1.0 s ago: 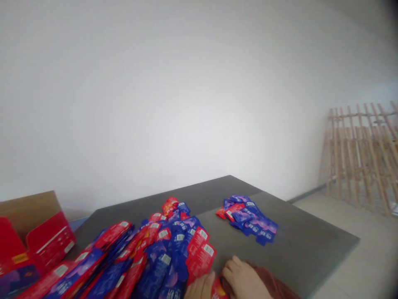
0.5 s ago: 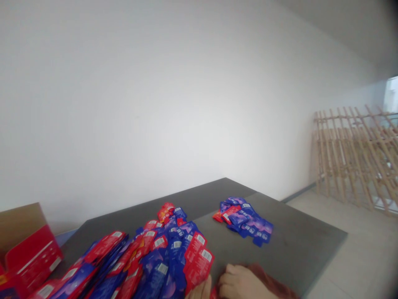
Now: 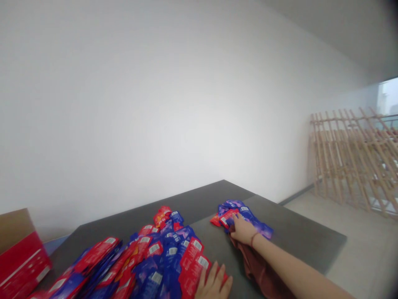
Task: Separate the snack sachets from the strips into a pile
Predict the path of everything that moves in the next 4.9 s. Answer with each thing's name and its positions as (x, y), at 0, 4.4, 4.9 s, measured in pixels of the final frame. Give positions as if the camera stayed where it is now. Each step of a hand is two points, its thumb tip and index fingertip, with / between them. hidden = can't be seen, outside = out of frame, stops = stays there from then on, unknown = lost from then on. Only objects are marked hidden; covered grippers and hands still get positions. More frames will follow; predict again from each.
brown cloth: (260, 271) (256, 294) (270, 291)
red snack sachet: (221, 281) (224, 225) (224, 225)
right hand: (231, 234)/(228, 223) outside outside

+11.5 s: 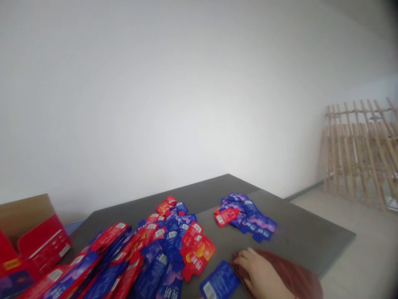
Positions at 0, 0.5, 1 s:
brown cloth: (291, 275) (266, 283) (269, 253)
blue snack sachet: hidden (215, 278) (225, 264)
right hand: (242, 270)/(233, 269) outside (233, 238)/(222, 219)

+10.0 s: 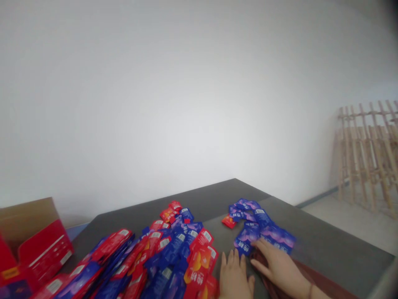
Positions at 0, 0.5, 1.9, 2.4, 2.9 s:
bunch of blue snack sachets: (260, 226) (255, 229) (243, 249) (252, 250) (245, 247)
blue snack sachet: hidden hidden (238, 208) (228, 213) (225, 211)
left hand: (255, 278)/(243, 257) (236, 216)/(229, 207) (236, 233)/(218, 222) (244, 255)/(228, 234) (235, 272)/(235, 254)
right hand: (254, 257)/(250, 250) (258, 215)/(258, 211) (237, 211)/(237, 207) (232, 224)/(230, 220) (225, 217)/(225, 213)

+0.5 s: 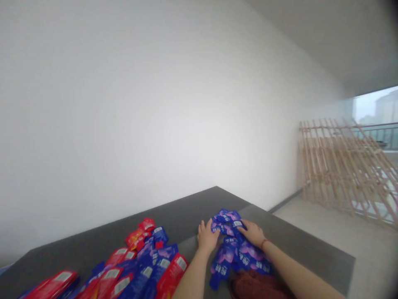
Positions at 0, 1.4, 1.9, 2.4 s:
bunch of blue snack sachets: (236, 245) (224, 273) (234, 274) (226, 272)
blue snack sachet: hidden (220, 221) (209, 228) (206, 226)
left hand: (217, 232)/(210, 221) (216, 255)/(197, 241) (225, 283)/(208, 256) outside/(215, 282)
right hand: (239, 228)/(240, 222) (218, 225)/(219, 219) (212, 241)/(212, 237) (206, 234)/(206, 228)

